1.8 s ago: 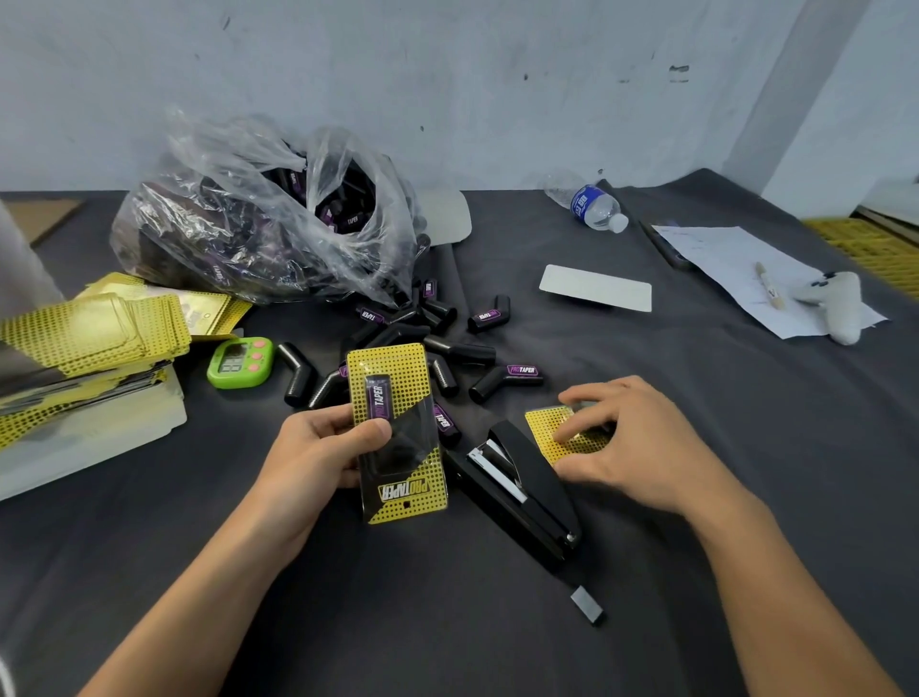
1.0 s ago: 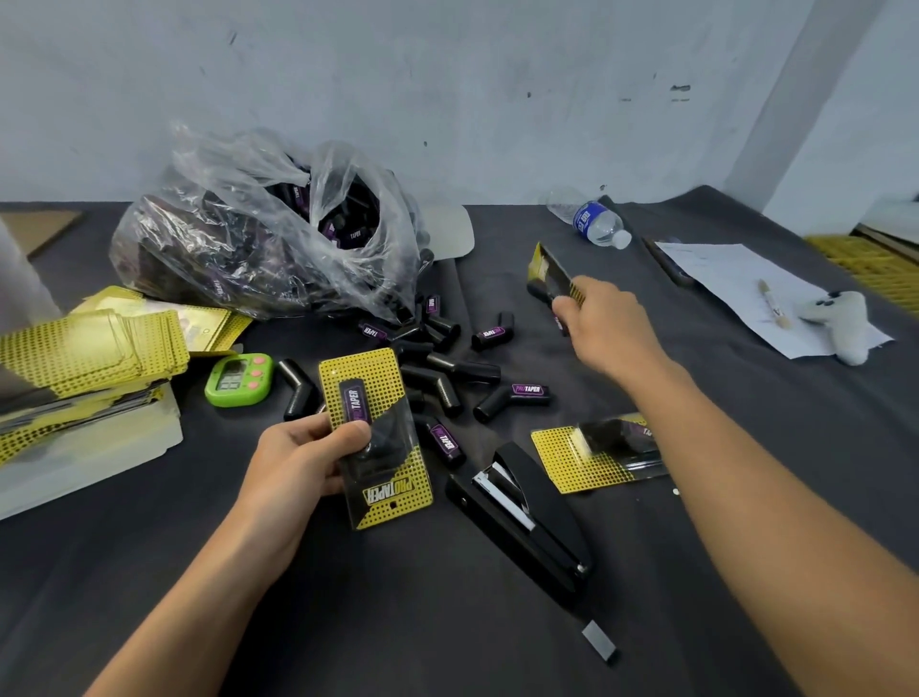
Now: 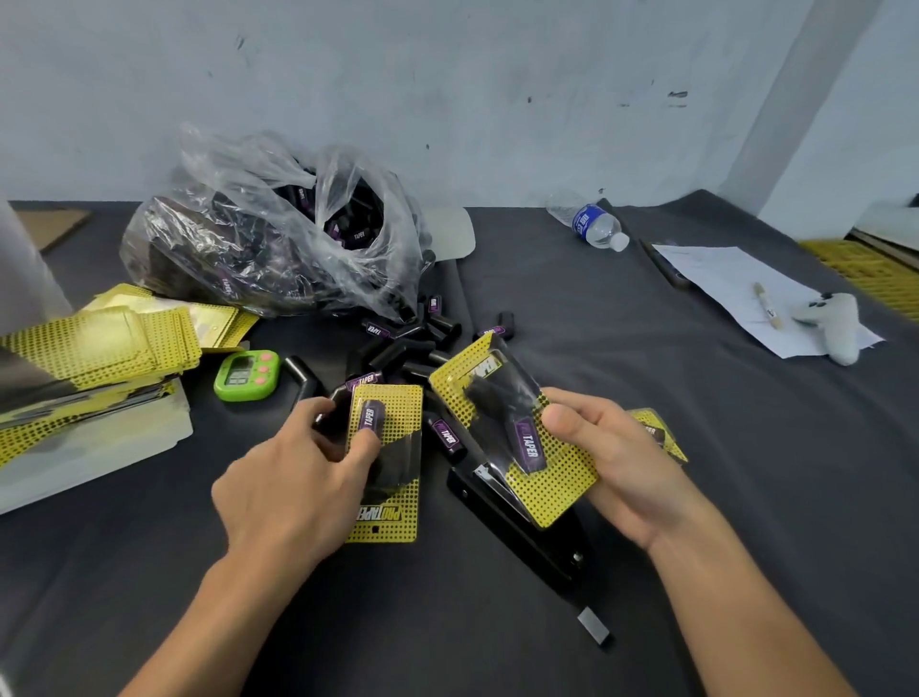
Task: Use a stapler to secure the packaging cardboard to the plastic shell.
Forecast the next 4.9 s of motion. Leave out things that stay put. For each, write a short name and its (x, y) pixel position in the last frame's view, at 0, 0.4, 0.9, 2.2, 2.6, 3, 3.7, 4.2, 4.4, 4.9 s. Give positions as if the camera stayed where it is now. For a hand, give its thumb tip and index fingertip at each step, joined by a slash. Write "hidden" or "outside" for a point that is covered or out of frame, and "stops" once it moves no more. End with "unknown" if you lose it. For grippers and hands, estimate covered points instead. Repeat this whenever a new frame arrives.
yellow and black backing card: (383, 463) (382, 486) (382, 486) (382, 486) (382, 486) (382, 486) (382, 486) (382, 486) (382, 486) (382, 463)
clear plastic blister shell: (383, 448) (381, 480) (381, 480) (381, 480) (381, 480) (381, 480) (381, 480) (381, 480) (381, 480) (380, 452)
black elbow cap with purple label: (375, 444) (371, 411) hidden hidden hidden hidden hidden hidden hidden (368, 448)
yellow blister pack with black cap: (513, 428) (488, 476) (449, 430) (422, 412) (417, 408) (419, 404) (418, 408) (447, 426) (465, 418) (591, 366)
yellow blister pack with black cap: (653, 434) (653, 434) (653, 434) (602, 447) (586, 416) (581, 409) (565, 412) (517, 389) stops
left hand: (370, 417)/(338, 402) (393, 442)/(416, 430) (366, 435)/(374, 416) (350, 425)/(353, 419) (346, 423)/(356, 413) (343, 419)/(354, 408) (351, 421)/(348, 407) (365, 432)/(378, 415) (385, 458)/(394, 425) (350, 416)/(345, 436)
right hand: (534, 410)/(503, 405) (509, 447)/(479, 422) (530, 434)/(514, 399) (655, 476)/(625, 410) (631, 473)/(618, 398) (600, 470)/(608, 397) (635, 433)/(626, 404) (504, 411)/(509, 372) (521, 421)/(513, 393) (615, 381)/(620, 379)

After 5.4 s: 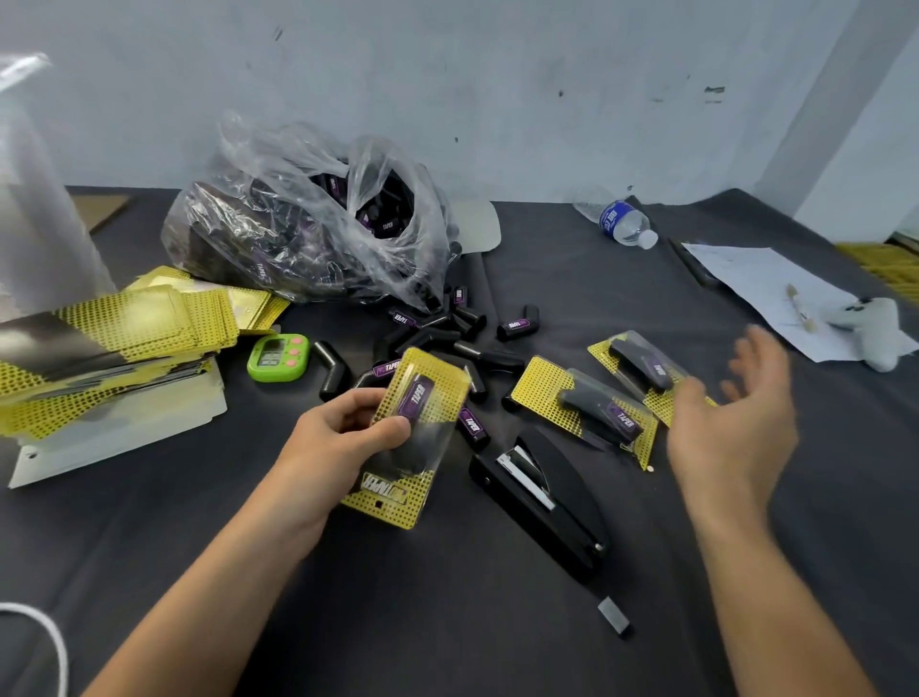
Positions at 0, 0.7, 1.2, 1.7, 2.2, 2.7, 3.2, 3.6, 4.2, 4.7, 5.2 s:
yellow and black backing card: (406, 438) (450, 376) (453, 395) (461, 405) (474, 467) (470, 465) (468, 465) (429, 418) (421, 414) stops
clear plastic blister shell: (408, 427) (440, 380) (444, 395) (457, 405) (479, 456) (480, 457) (479, 460) (434, 408) (424, 404) stops
black elbow cap with purple label: (405, 421) (448, 367) (462, 395) (477, 405) (484, 453) (475, 452) (474, 456) (434, 404) (425, 397) stops
yellow blister pack with black cap: (584, 410) (584, 410) (584, 410) (584, 410) (584, 410) (584, 410) (584, 410) (584, 411) (586, 383) (534, 394) (529, 423)
left hand: (415, 427)/(406, 397) (395, 394)/(406, 378) (389, 414)/(410, 399) (391, 424)/(406, 408) (427, 480)/(457, 459) (418, 475)/(449, 454) (414, 476)/(444, 454) (389, 441)/(410, 414) (385, 436)/(399, 416) stops
right hand: (695, 385)/(748, 327) (526, 377)/(503, 387) (519, 398)/(515, 396) (535, 388)/(529, 383) (529, 400)/(511, 388) (524, 400)/(523, 406) (526, 400)/(520, 418) (655, 405)/(639, 386) (625, 427)/(635, 393) (602, 398)/(606, 397) (598, 438)/(591, 406)

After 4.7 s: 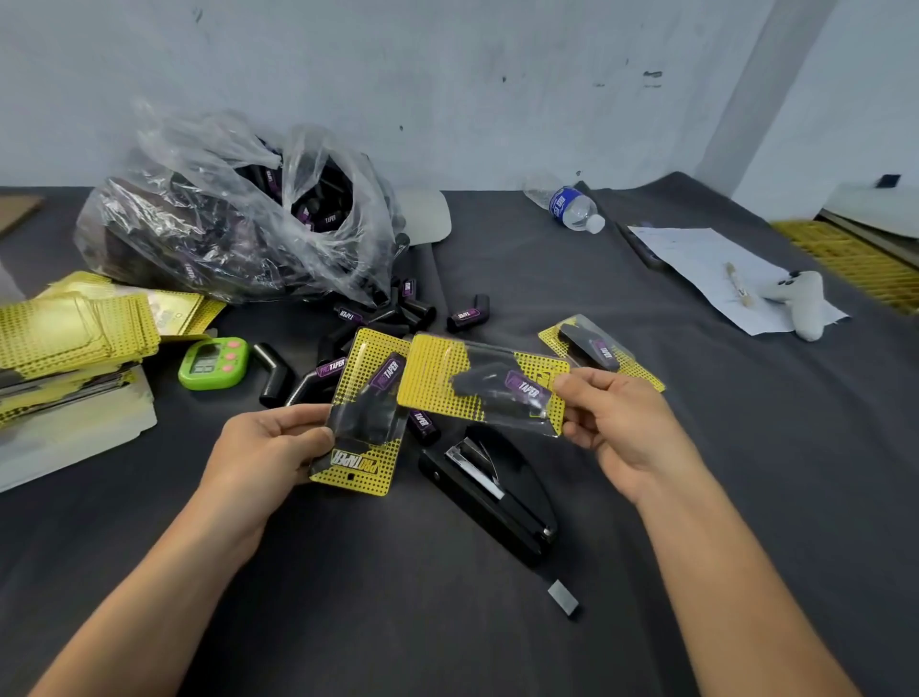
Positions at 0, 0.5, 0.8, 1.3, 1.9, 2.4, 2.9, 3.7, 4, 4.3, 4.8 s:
yellow and black backing card: (365, 412) (363, 411) (365, 411) (358, 399) (353, 404) (353, 411) (355, 368) (355, 368) (352, 415) (356, 418) (362, 416)
clear plastic blister shell: (368, 401) (366, 401) (369, 401) (361, 387) (355, 393) (354, 399) (361, 365) (361, 365) (353, 401) (358, 404) (364, 402)
black elbow cap with purple label: (372, 394) (369, 392) (371, 392) (361, 380) (358, 387) (358, 392) (368, 366) (368, 366) (355, 393) (358, 397) (364, 395)
yellow blister pack with black cap: (482, 384) (479, 413) (493, 396) (503, 406) (494, 395) (468, 401) (419, 414) (517, 375) (511, 378) (494, 388) (494, 386)
left hand: (331, 435)/(345, 414) (329, 436)/(342, 412) (330, 436)/(343, 413) (322, 432)/(336, 410) (320, 430)/(330, 407) (322, 425)/(327, 404) (358, 426)/(360, 384) (268, 399)/(273, 379) (326, 408)/(315, 404) (349, 440)/(327, 409) (347, 427)/(330, 410)
right hand: (549, 383)/(552, 382) (546, 423)/(537, 391) (561, 401)/(564, 377) (568, 405)/(562, 384) (563, 392)/(557, 370) (546, 389)/(540, 370) (507, 399)/(504, 374) (588, 371)/(593, 368) (584, 378)/(585, 370) (562, 407)/(562, 371) (555, 394)/(557, 366)

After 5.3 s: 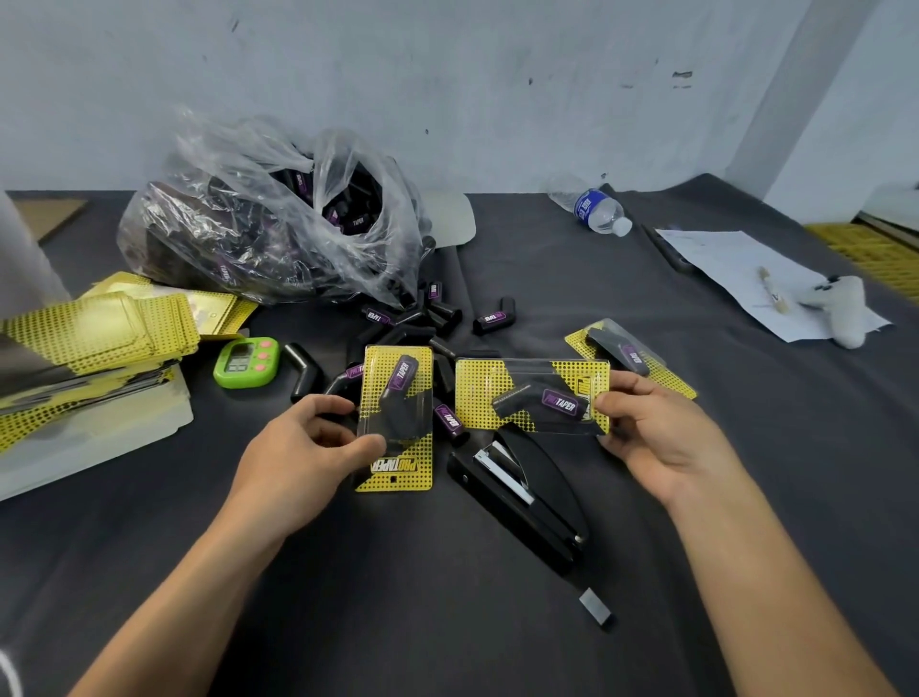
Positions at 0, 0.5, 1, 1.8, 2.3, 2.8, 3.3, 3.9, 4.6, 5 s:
yellow and black backing card: (395, 418) (389, 409) (413, 433) (328, 441) (304, 515) stops
clear plastic blister shell: (396, 402) (396, 396) (430, 412) (514, 364) (511, 377) (375, 405) (376, 414) (384, 389) (386, 407) (391, 411)
black elbow cap with purple label: (395, 394) (407, 396) (433, 408) (534, 428) (534, 428) (541, 420) (504, 354) (391, 383) (396, 369) (394, 393)
left hand: (384, 434)/(357, 410) (353, 434)/(374, 404) (374, 428)/(393, 400) (284, 396)/(304, 383) (372, 398)/(345, 340) (379, 378)/(368, 344) (368, 380)/(377, 348) (387, 402)/(412, 353) (385, 402)/(383, 341) (400, 422)/(394, 343)
right hand: (587, 407)/(592, 378) (606, 402)/(601, 379) (498, 396)/(472, 394) (582, 374)/(561, 369) (582, 366)/(561, 361) (556, 371)/(577, 412) (491, 384)/(520, 374) (388, 399)/(399, 385) (427, 414)/(404, 372) (412, 407)/(397, 399)

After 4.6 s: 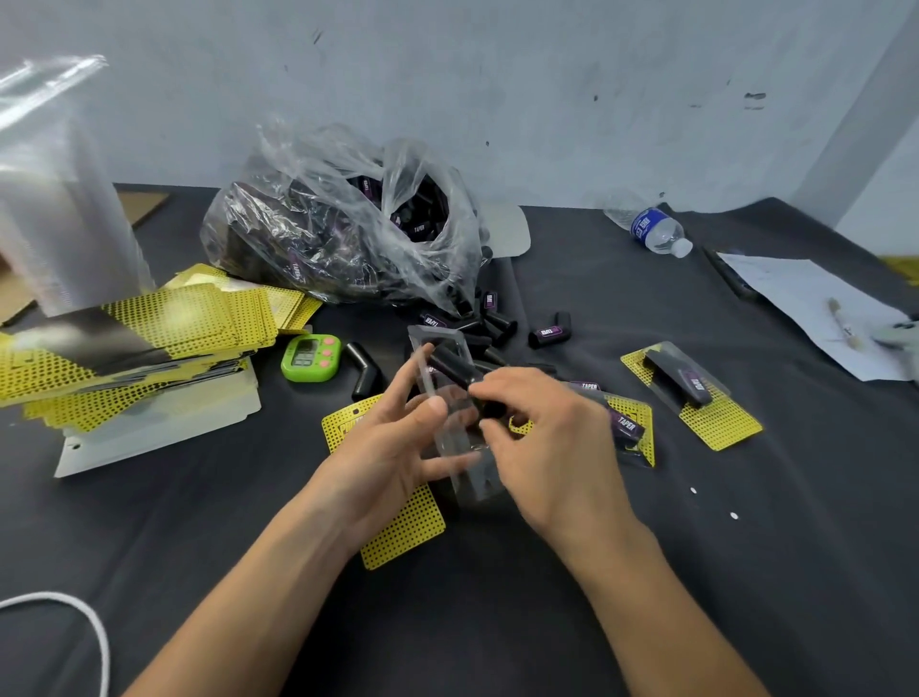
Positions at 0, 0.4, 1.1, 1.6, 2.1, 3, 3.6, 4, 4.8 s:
yellow and black backing card: (393, 510) (393, 510) (393, 510) (393, 510) (393, 510) (393, 510) (393, 510) (361, 488) (412, 445)
clear plastic blister shell: (454, 414) (460, 418) (460, 387) (469, 400) (464, 387) (464, 385) (390, 391) (305, 365) (324, 374)
black elbow cap with purple label: (461, 377) (458, 400) (465, 387) (454, 395) (449, 391) (465, 383) (392, 372) (311, 363) (336, 363)
left hand: (453, 408)/(448, 348) (466, 429)/(462, 351) (472, 462)/(471, 360) (465, 454)/(473, 344) (466, 434)/(451, 334) (477, 434)/(495, 383) (390, 391)/(396, 354) (308, 385)/(314, 347) (337, 383)/(339, 354)
right hand: (489, 423)/(471, 380) (476, 415)/(463, 406) (457, 407)/(483, 372) (488, 392)/(441, 401) (493, 384)/(439, 411) (450, 380)/(479, 405) (461, 396)/(493, 451) (341, 536)/(392, 463) (444, 460)/(415, 461)

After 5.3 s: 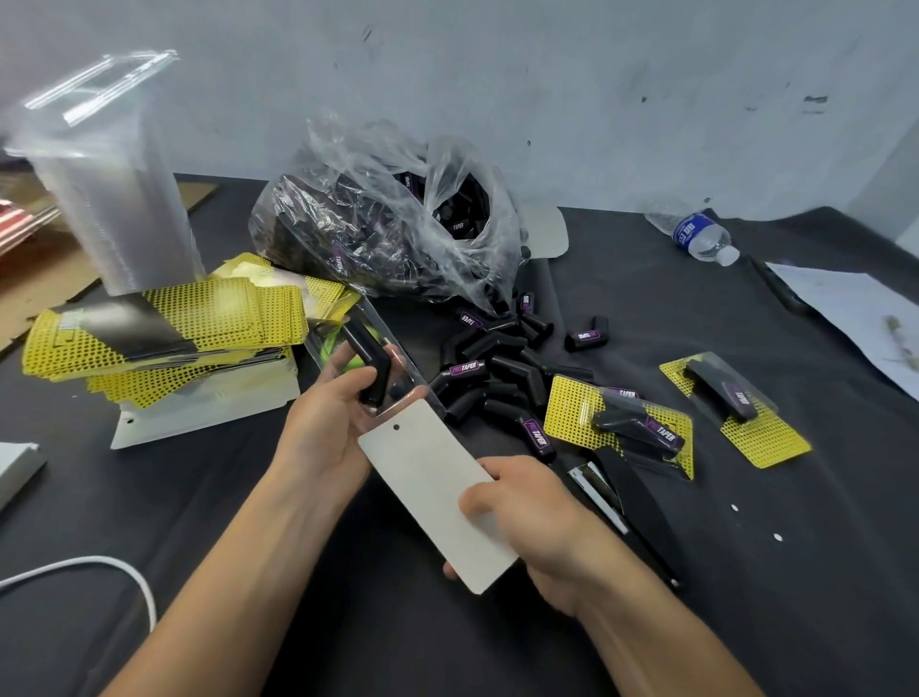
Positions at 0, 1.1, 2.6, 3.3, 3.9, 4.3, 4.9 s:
yellow and black backing card: (438, 496) (460, 474) (496, 531) (498, 522) (490, 500) (488, 472) (478, 480)
clear plastic blister shell: (373, 366) (400, 366) (471, 388) (480, 384) (460, 373) (457, 360) (428, 363)
black elbow cap with purple label: (372, 359) (401, 366) (479, 383) (489, 384) (470, 366) (465, 350) (437, 351)
left hand: (375, 376)/(364, 340) (411, 391)/(426, 365) (427, 408)/(438, 407) (447, 444)/(452, 404) (436, 409)/(436, 398) (435, 407)/(436, 393) (387, 351)/(417, 342)
right hand: (472, 511)/(444, 505) (488, 476)/(474, 467) (458, 445)/(489, 414) (471, 448)/(502, 399) (478, 446)/(488, 414) (493, 446)/(484, 444) (481, 438)/(473, 458)

